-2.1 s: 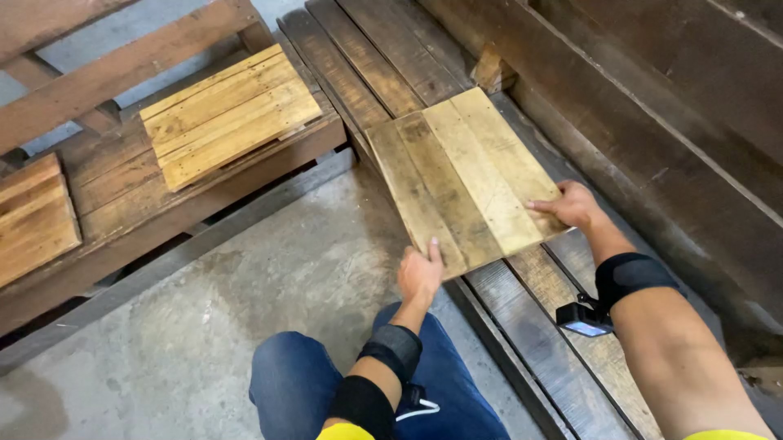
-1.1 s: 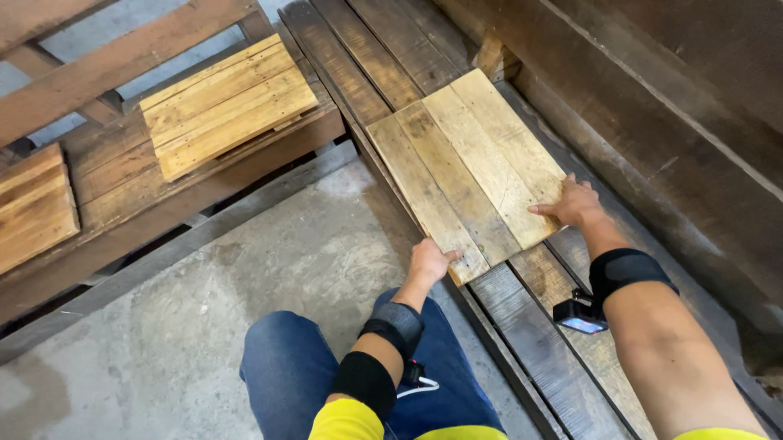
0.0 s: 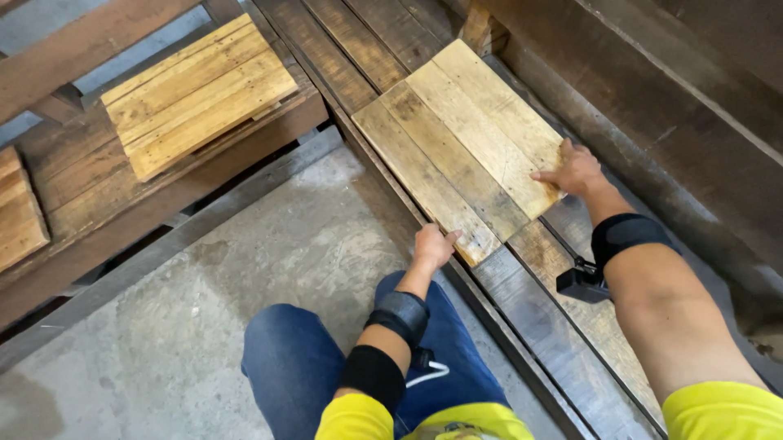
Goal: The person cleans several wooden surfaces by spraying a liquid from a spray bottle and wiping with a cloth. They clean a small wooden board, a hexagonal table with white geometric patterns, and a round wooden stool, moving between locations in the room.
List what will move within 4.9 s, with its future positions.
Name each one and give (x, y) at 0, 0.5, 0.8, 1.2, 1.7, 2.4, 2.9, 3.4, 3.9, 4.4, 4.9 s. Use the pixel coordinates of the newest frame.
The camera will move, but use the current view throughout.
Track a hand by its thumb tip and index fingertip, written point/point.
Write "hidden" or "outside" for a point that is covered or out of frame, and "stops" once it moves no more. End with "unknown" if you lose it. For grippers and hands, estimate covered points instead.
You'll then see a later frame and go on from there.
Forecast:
pale square wooden board: (462, 150) (477, 155) (524, 152) stops
left hand: (461, 232)/(444, 241) (443, 226)/(419, 219) (450, 226)/(418, 184) unknown
right hand: (530, 178)/(566, 138) (515, 193)/(552, 159) (536, 195)/(567, 155) unknown

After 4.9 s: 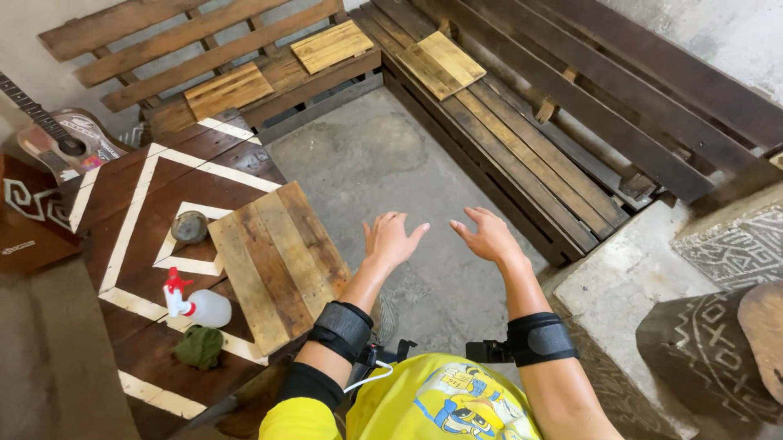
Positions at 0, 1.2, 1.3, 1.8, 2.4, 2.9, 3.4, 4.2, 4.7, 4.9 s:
brown striped wooden board: (280, 265) (280, 265) (280, 265) (280, 265) (280, 265) (280, 265) (280, 265) (315, 259) (302, 263) (301, 264)
spray bottle with red nozzle: (199, 304) (199, 304) (199, 304) (211, 306) (219, 295) (213, 301) (262, 299) (283, 316) (281, 346) (283, 368)
left hand: (426, 228)/(402, 214) (252, 321)/(235, 314) (227, 322)/(202, 314) (192, 320)/(189, 308) (199, 306)/(203, 310) (174, 285)/(177, 276) (270, 327)/(252, 284) (237, 326)/(226, 295) (227, 348)/(219, 316) (233, 366)/(230, 333)
right hand: (452, 224)/(468, 209) (305, 307)/(320, 283) (298, 313)/(314, 289) (238, 336)/(256, 304) (218, 320)/(219, 276) (194, 287)/(197, 272) (229, 272)/(243, 267) (251, 280)/(270, 284) (249, 313)/(264, 308) (248, 331)/(264, 319)

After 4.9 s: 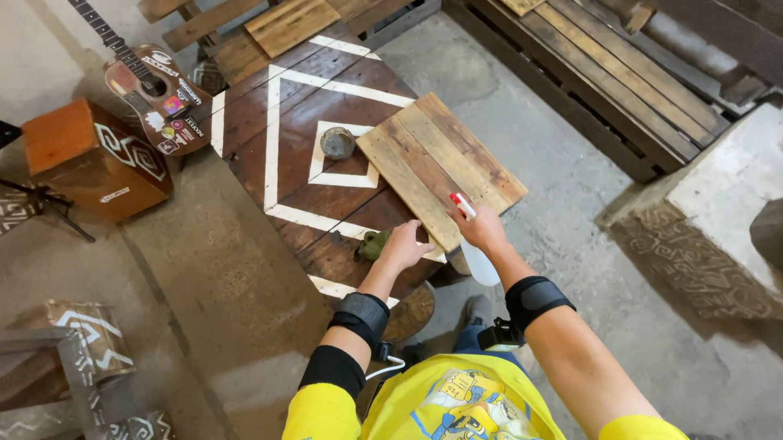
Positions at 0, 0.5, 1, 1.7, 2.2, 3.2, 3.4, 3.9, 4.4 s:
spray bottle with red nozzle: (475, 248) (486, 263) (456, 249) (399, 214) (378, 209) (372, 205) stops
green cloth: (373, 246) (373, 246) (373, 246) (373, 246) (373, 246) (386, 243) (398, 233) (431, 204) (439, 147)
left hand: (433, 246)/(418, 222) (453, 251)/(437, 228) (464, 262)/(440, 227) (385, 214)/(403, 216) (384, 218)/(373, 201) (390, 260)/(378, 249) (405, 250)/(393, 234) (435, 221)/(405, 200) (430, 181)/(400, 165)
right hand: (448, 212)/(456, 203) (464, 229)/(478, 228) (429, 219)/(443, 213) (379, 222)/(390, 197) (396, 241)/(404, 211) (396, 244)/(399, 242) (399, 229)/(398, 245) (437, 207)/(437, 198) (439, 153)/(443, 144)

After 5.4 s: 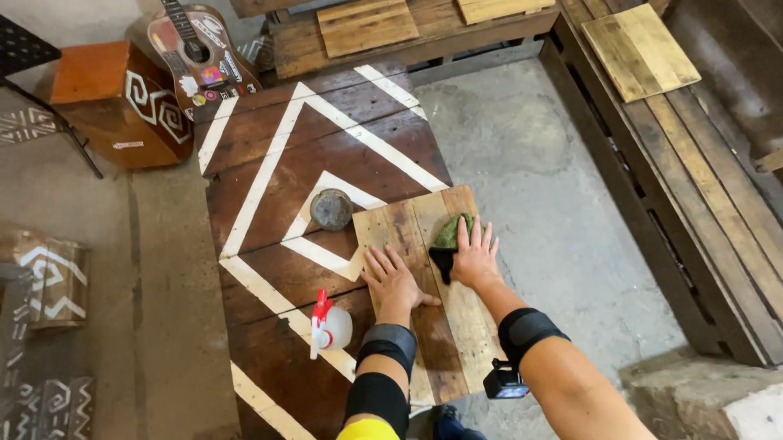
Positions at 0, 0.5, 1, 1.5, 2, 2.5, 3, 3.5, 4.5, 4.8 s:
green cloth: (454, 241) (437, 198) (439, 198) (410, 208) (380, 214) (358, 212) (383, 210) (452, 204) (390, 224) (388, 230)
left hand: (439, 304)/(384, 246) (436, 300)/(382, 243) (427, 304)/(383, 238) (423, 304)/(382, 237) (422, 300)/(384, 236) (423, 298)/(385, 239) (418, 305)/(383, 240) (421, 308)/(383, 241) (431, 294)/(369, 245) (432, 295)/(368, 251)
right hand: (454, 260)/(464, 218) (449, 220)/(458, 184) (447, 216)/(454, 180) (421, 221)/(415, 187) (397, 223)/(378, 194) (369, 231)/(344, 212) (403, 227)/(383, 205) (454, 219)/(451, 187) (385, 243)/(367, 217) (386, 242)/(384, 203)

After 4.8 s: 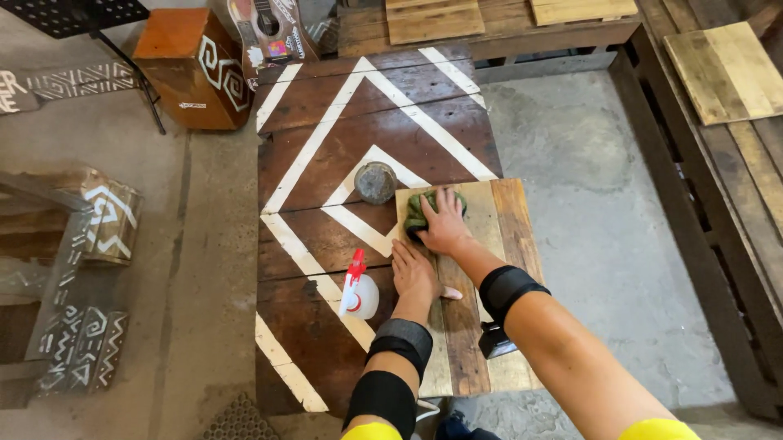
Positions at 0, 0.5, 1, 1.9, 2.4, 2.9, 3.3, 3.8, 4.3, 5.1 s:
green cloth: (431, 214) (414, 220) (472, 209) (496, 213) (443, 215) (436, 239) (499, 225) (497, 229) (418, 256) (522, 255)
left hand: (459, 296)/(401, 239) (459, 298)/(406, 243) (457, 306)/(399, 244) (454, 298)/(405, 256) (451, 307)/(402, 255) (450, 311)/(392, 259) (453, 314)/(392, 264) (453, 317)/(401, 271) (441, 319)/(394, 278) (446, 334)/(401, 278)
right hand: (420, 233)/(424, 194) (417, 250)/(394, 219) (484, 228)/(468, 199) (483, 235)/(492, 204) (430, 243)/(423, 210) (449, 255)/(422, 233) (505, 252)/(498, 216) (472, 241)/(487, 212) (425, 282)/(396, 262) (517, 281)/(523, 246)

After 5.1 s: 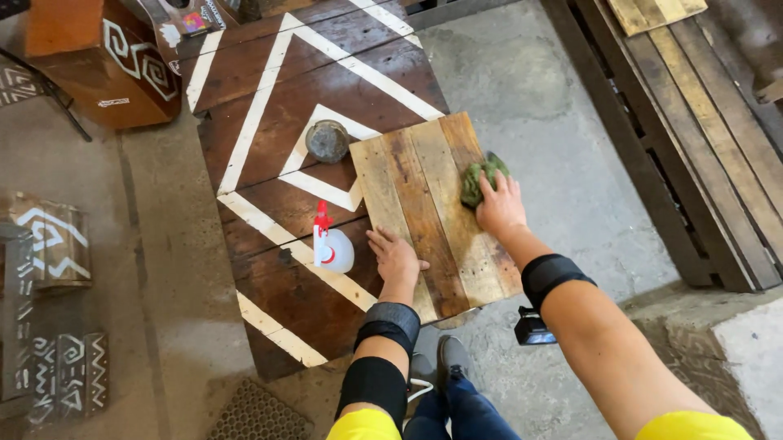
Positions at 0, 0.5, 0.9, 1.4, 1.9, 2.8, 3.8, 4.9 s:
green cloth: (483, 180) (474, 192) (400, 201) (443, 202) (489, 211) (397, 243) (497, 237) (416, 269)
left hand: (427, 266)/(375, 224) (425, 261)/(370, 232) (425, 253)/(371, 233) (433, 280)/(371, 238) (434, 281)/(371, 242) (394, 284)/(376, 266) (428, 306)/(392, 251) (390, 287)/(379, 276)
right hand: (483, 204)/(483, 171) (453, 206)/(465, 172) (391, 227)/(373, 201) (470, 222)/(429, 198) (483, 235)/(489, 201) (398, 278)/(379, 256) (488, 259)/(499, 230) (399, 302)/(390, 272)

